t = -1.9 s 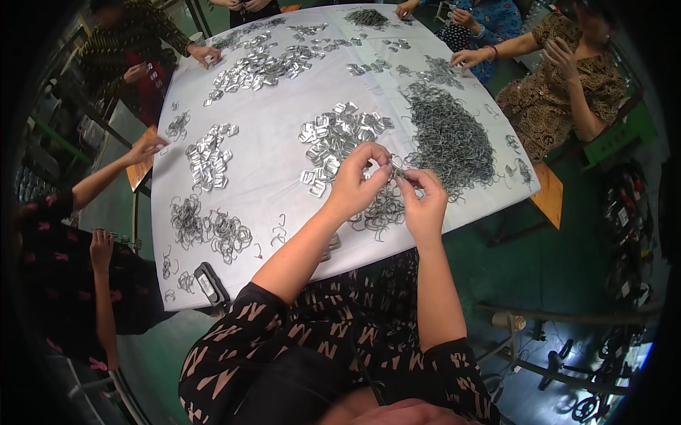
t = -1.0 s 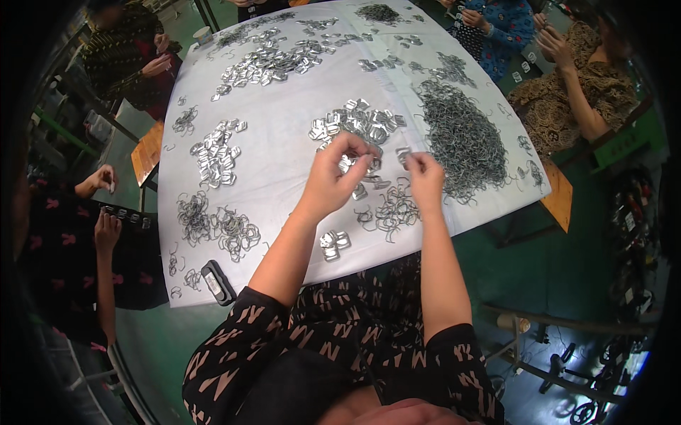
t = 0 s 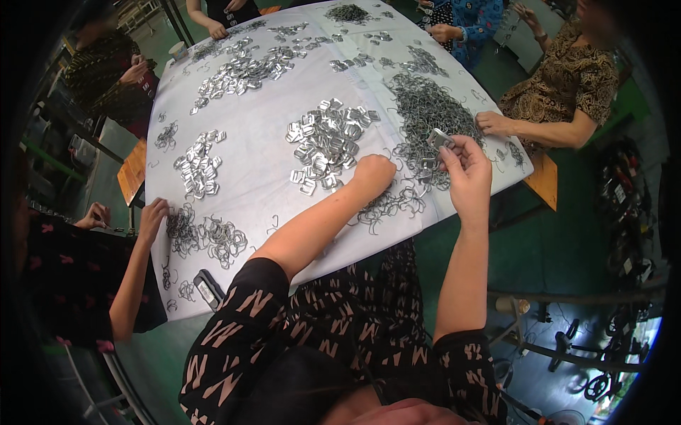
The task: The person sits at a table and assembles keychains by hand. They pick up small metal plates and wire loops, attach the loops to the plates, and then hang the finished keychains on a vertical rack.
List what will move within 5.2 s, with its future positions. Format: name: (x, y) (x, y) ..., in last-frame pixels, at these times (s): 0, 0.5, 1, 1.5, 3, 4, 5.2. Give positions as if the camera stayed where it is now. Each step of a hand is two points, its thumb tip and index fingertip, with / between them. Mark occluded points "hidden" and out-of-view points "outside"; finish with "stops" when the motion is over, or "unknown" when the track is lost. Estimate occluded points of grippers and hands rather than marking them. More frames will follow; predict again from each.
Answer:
chain of metal plates and wire hooks: (437, 147) (401, 156) (385, 155) (358, 143) (413, 262) (413, 257) (406, 263)
slotted metal plate: (438, 139) (405, 147) (386, 151) (360, 143) hidden hidden hidden
slotted metal plate: hidden hidden hidden hidden (418, 229) (421, 257) (418, 261)
left hand: (380, 175)/(379, 175) (390, 164)/(386, 156) (374, 159)/(368, 153) (347, 145)/(340, 140) (405, 267)/(402, 263) (389, 235)/(377, 202) (368, 207)/(372, 202)
right hand: (443, 148)/(443, 144) (411, 158)/(414, 153) (387, 161)/(390, 153) (398, 150)/(396, 143) (422, 237)/(423, 232) (424, 266)/(427, 263) (422, 269)/(425, 266)

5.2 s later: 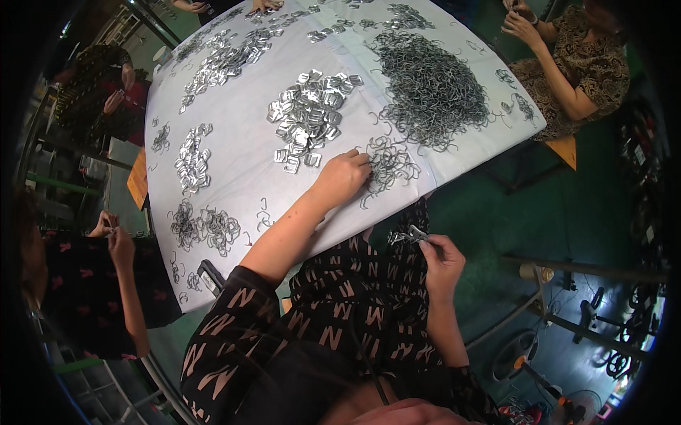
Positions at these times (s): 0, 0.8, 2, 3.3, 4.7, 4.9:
chain of metal plates and wire hooks: (403, 236) (400, 233) (387, 238) (397, 221) (378, 230) (374, 228)
slotted metal plate: hidden hidden (365, 167) (405, 218) (385, 224) (380, 224)
left hand: (360, 177)/(364, 172) (391, 229)/(394, 227) (386, 242)/(385, 235) (360, 180)/(364, 174) (349, 187)/(347, 183) (348, 178)/(347, 174)
right hand: (422, 242)/(425, 238) (406, 239)/(410, 235) (368, 171)/(370, 165) (409, 224)/(413, 221) (391, 228)/(393, 225) (385, 229)/(387, 225)

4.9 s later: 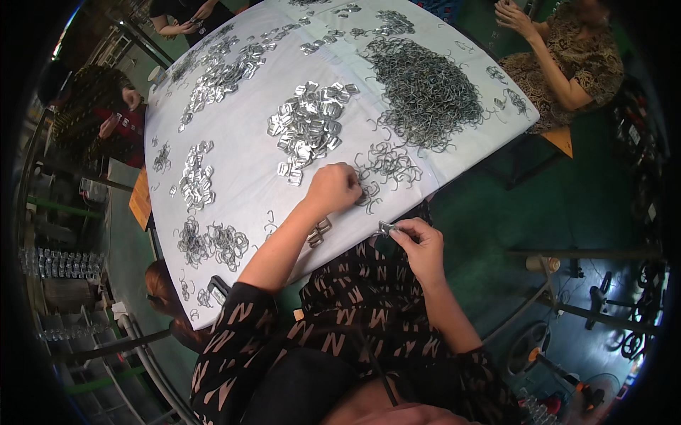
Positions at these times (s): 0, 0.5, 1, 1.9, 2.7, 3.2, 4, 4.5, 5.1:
chain of metal plates and wire hooks: (381, 233) (386, 233) (395, 233) (399, 241) (404, 219) (405, 223) (413, 224) (414, 223) (399, 227)
slotted metal plate: hidden hidden hidden hidden (402, 200) (408, 218) (420, 218) (420, 221) (406, 220)
left hand: (352, 186)/(350, 182) (378, 229)/(378, 223) (390, 234)/(389, 229) (400, 247)/(397, 241) (400, 232)/(396, 226) (394, 231)/(394, 220) (397, 188)/(405, 180) (395, 154)/(393, 153) (387, 217)/(386, 212)
right hand: (392, 232)/(394, 228) (396, 232)/(397, 227) (396, 237)/(399, 229) (366, 153)/(362, 139) (407, 198)/(406, 196) (417, 218)/(418, 216) (429, 219)/(430, 217) (427, 223)/(427, 221) (412, 226)/(414, 220)

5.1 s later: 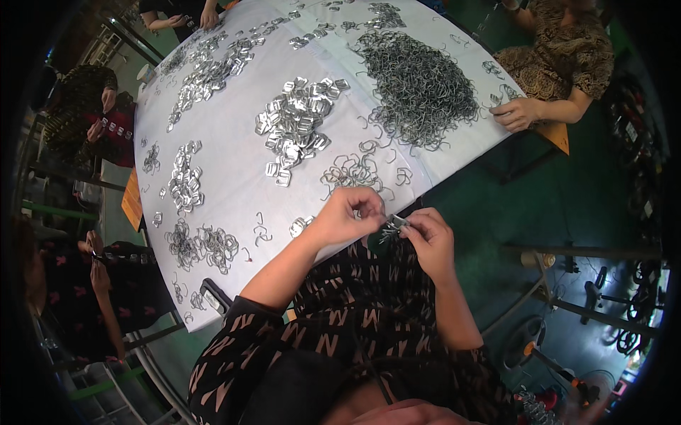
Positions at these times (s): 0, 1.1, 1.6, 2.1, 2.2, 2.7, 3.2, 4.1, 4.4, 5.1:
chain of metal plates and wire hooks: (390, 228) (387, 243) (386, 253) (382, 236) (375, 232) (384, 229) (395, 226) (396, 228) (379, 233) (381, 245)
slotted metal plate: hidden hidden (320, 165) (353, 171) (370, 187) (390, 219) (408, 219) (401, 225) hidden hidden
left hand: (379, 218)/(378, 213) (381, 253)/(381, 246) (386, 256)/(387, 249) (381, 244)/(378, 238) (379, 238)/(375, 232) (389, 238)/(385, 229) (383, 197)/(385, 192) (389, 232)/(385, 227) (386, 238)/(383, 230) (376, 252)/(373, 247)
right hand: (404, 227)/(406, 221) (327, 147)/(330, 133) (317, 175)/(317, 158) (361, 177)/(352, 154) (377, 192)/(370, 166) (399, 224)/(393, 203) (415, 228)/(422, 210) (407, 232)/(414, 215) (395, 239)/(402, 215) (331, 176)/(323, 158)

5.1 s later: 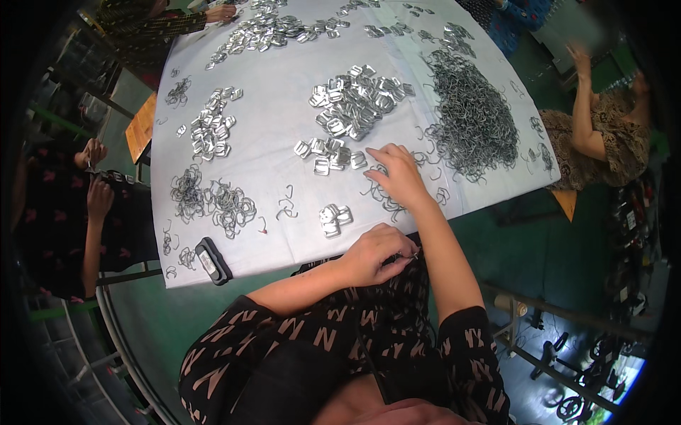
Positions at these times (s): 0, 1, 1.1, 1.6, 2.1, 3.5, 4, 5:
chain of metal plates and wire hooks: (412, 255) (410, 236) (410, 236) (416, 231) (423, 234) (407, 250) (388, 236) (404, 236)
slotted metal plate: (359, 159) (423, 218) (424, 219) (428, 224) (433, 230) hidden hidden hidden
slotted metal plate: hidden hidden hidden hidden hidden hidden (374, 178) (416, 226)
left hand: (404, 260)/(405, 255) (412, 241)/(411, 234) (411, 241)/(409, 234) (406, 222)/(409, 216) (384, 157)/(381, 157) (400, 254)/(399, 248) (387, 240)/(385, 235) (405, 243)/(405, 236)
right hand: (372, 173)/(370, 153) (426, 225)/(427, 219) (426, 227)/(429, 219) (432, 231)/(436, 226) (435, 237)/(440, 232) (366, 172)/(365, 154) (379, 183)/(382, 179) (422, 231)/(425, 230)

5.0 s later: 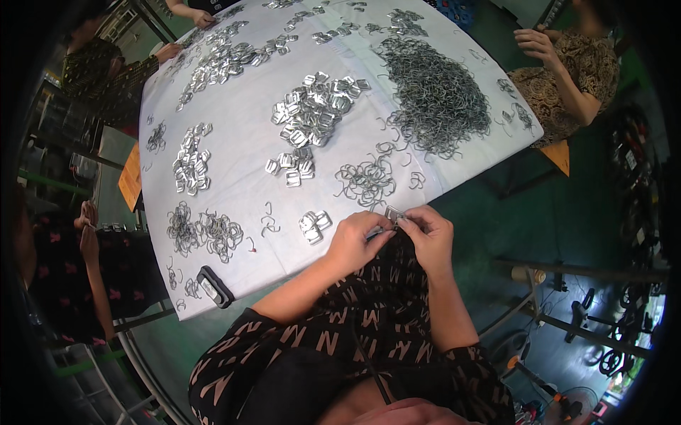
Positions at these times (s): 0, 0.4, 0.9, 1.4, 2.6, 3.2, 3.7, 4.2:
chain of metal plates and wire hooks: (384, 227) (402, 224) (409, 223) (402, 222) (375, 245) (381, 233) (393, 230) (400, 228)
slotted metal plate: (394, 216) (412, 217) (418, 216) (411, 218) hidden hidden hidden hidden
slotted metal plate: hidden hidden hidden hidden (324, 155) (394, 207) (403, 219) (411, 216)
left hand: (387, 235)/(386, 227) (400, 155)/(397, 154) (391, 177)/(392, 174) (400, 228)/(399, 222) (375, 251)/(376, 245) (387, 233)/(386, 226) (393, 236)/(392, 228) (398, 233)/(401, 227)
right hand: (401, 219)/(404, 217) (418, 223)/(423, 220) (422, 221)/(427, 219) (415, 222)/(420, 220) (326, 163)/(325, 150) (399, 212)/(399, 206) (410, 224)/(414, 219) (417, 222)/(421, 218)

